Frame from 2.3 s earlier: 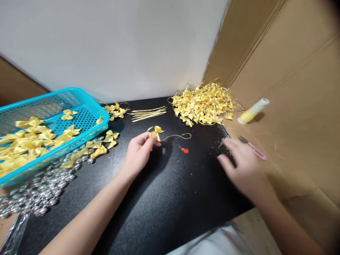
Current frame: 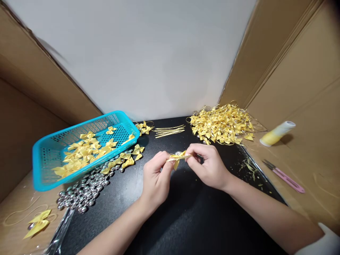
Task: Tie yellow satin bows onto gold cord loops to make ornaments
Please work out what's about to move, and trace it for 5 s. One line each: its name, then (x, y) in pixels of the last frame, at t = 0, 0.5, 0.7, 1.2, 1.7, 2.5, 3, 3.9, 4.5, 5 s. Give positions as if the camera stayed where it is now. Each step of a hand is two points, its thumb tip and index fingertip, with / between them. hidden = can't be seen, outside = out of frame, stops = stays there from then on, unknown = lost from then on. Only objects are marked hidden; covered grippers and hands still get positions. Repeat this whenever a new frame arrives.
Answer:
yellow bow ornament with bell and loop: (178, 157) (176, 156) (178, 152) (179, 153) (185, 159) (180, 152) stops
left hand: (172, 157)/(172, 174) (170, 157)/(166, 173) (167, 155)/(164, 169) (170, 160)/(168, 166) (181, 159)/(181, 151) (179, 157)/(176, 161) (176, 153)/(174, 158) (177, 159)/(176, 159) (177, 156)/(171, 157) (177, 156)/(172, 154)
right hand: (186, 157)/(188, 165) (184, 158)/(185, 165) (188, 152)/(188, 160) (187, 152)/(186, 159) (184, 153)/(186, 162) (182, 157)/(183, 158) (188, 161)/(179, 165) (181, 158)/(184, 156) (182, 157)/(187, 154) (180, 159)/(188, 156)

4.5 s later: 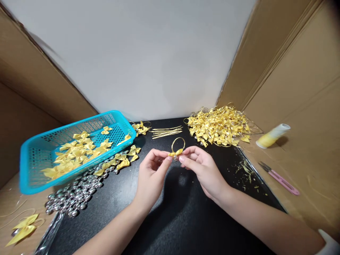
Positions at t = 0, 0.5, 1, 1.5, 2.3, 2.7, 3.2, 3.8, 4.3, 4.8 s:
yellow bow ornament with bell and loop: (176, 154) (177, 154) (177, 154) (178, 155) (183, 170) (229, 125) hidden hidden hidden hidden
left hand: (173, 157)/(168, 158) (174, 157)/(168, 155) (175, 157)/(173, 158) (177, 158)/(174, 158) (183, 171)/(179, 173) (183, 172)/(180, 167) (181, 169)/(177, 170) stops
right hand: (178, 159)/(184, 156) (176, 161)/(185, 158) (178, 161)/(184, 160) (179, 152)/(181, 155) (176, 164)/(178, 165) (223, 127)/(221, 129) (240, 121)/(241, 122) (232, 127)/(232, 127) (242, 128)/(240, 129) (239, 125)/(237, 124)

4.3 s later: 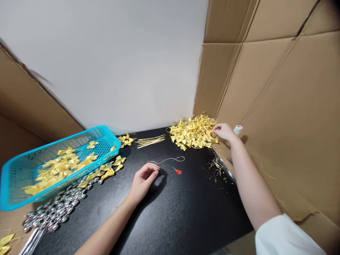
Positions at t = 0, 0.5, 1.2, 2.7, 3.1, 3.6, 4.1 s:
right hand: (213, 132)/(212, 133) (210, 129)/(209, 129) (209, 131)/(207, 130) (210, 125)/(209, 125) (214, 130)/(215, 129) (211, 135)/(212, 135) (207, 133)/(208, 135)

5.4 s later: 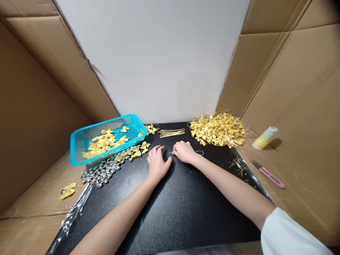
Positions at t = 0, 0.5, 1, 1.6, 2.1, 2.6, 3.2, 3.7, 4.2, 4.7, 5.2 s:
left hand: (170, 157)/(166, 147) (172, 151)/(174, 151) (177, 155)/(176, 157) (169, 149)/(171, 149) (172, 153)/(175, 152) (176, 155)/(175, 161) (174, 154)/(173, 163) (176, 157)/(174, 167) (174, 155)/(173, 163) (176, 158)/(173, 167) (179, 166)/(176, 173)
right hand: (172, 153)/(174, 154) (172, 150)/(174, 154) (175, 152)/(176, 154) (174, 155)/(175, 157) (172, 154)/(173, 156) (174, 153)/(175, 155) (175, 156)/(178, 156) (176, 156)/(178, 156) (178, 154)/(176, 157) (174, 155)/(170, 156) (174, 163)/(173, 164)

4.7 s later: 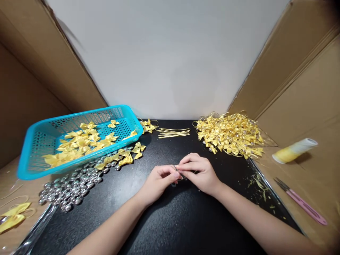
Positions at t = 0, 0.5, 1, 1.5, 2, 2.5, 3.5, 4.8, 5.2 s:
thin gold cord: (177, 171) (178, 179) (182, 185) (184, 173) (180, 172) (182, 165) (181, 168) (182, 165) (184, 161)
left hand: (182, 174)/(177, 184) (186, 188)/(181, 196) (188, 192)/(182, 199) (184, 178)/(180, 173) (182, 170)/(178, 174) (180, 167)/(179, 171) (178, 167)/(177, 172) stops
right hand: (179, 169)/(174, 172) (179, 182)/(177, 183) (182, 186)/(185, 188) (184, 169)/(187, 171) (179, 169)/(182, 167) (184, 163)/(187, 161) (185, 182)/(180, 161) (186, 167)/(188, 158) (191, 161)/(193, 152)

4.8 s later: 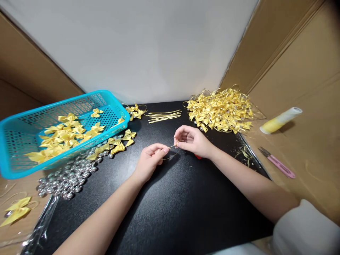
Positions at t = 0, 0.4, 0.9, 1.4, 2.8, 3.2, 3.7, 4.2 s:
thin gold cord: (172, 147) (174, 143) (176, 148) (185, 160) (183, 161) (184, 162) (182, 159) (185, 163)
left hand: (168, 149)/(167, 153) (168, 149)/(168, 153) (174, 149)/(176, 143) (185, 157)/(182, 166) (186, 164)/(180, 179) (186, 165)/(182, 178) (183, 162)/(183, 172) (186, 167)/(186, 176)
right hand: (176, 148)/(178, 139) (180, 142)/(182, 133) (178, 148)/(179, 142) (187, 166)/(188, 153) (186, 165)/(191, 155) (186, 166)/(191, 156) (187, 168)/(187, 153) (189, 163)/(191, 151)

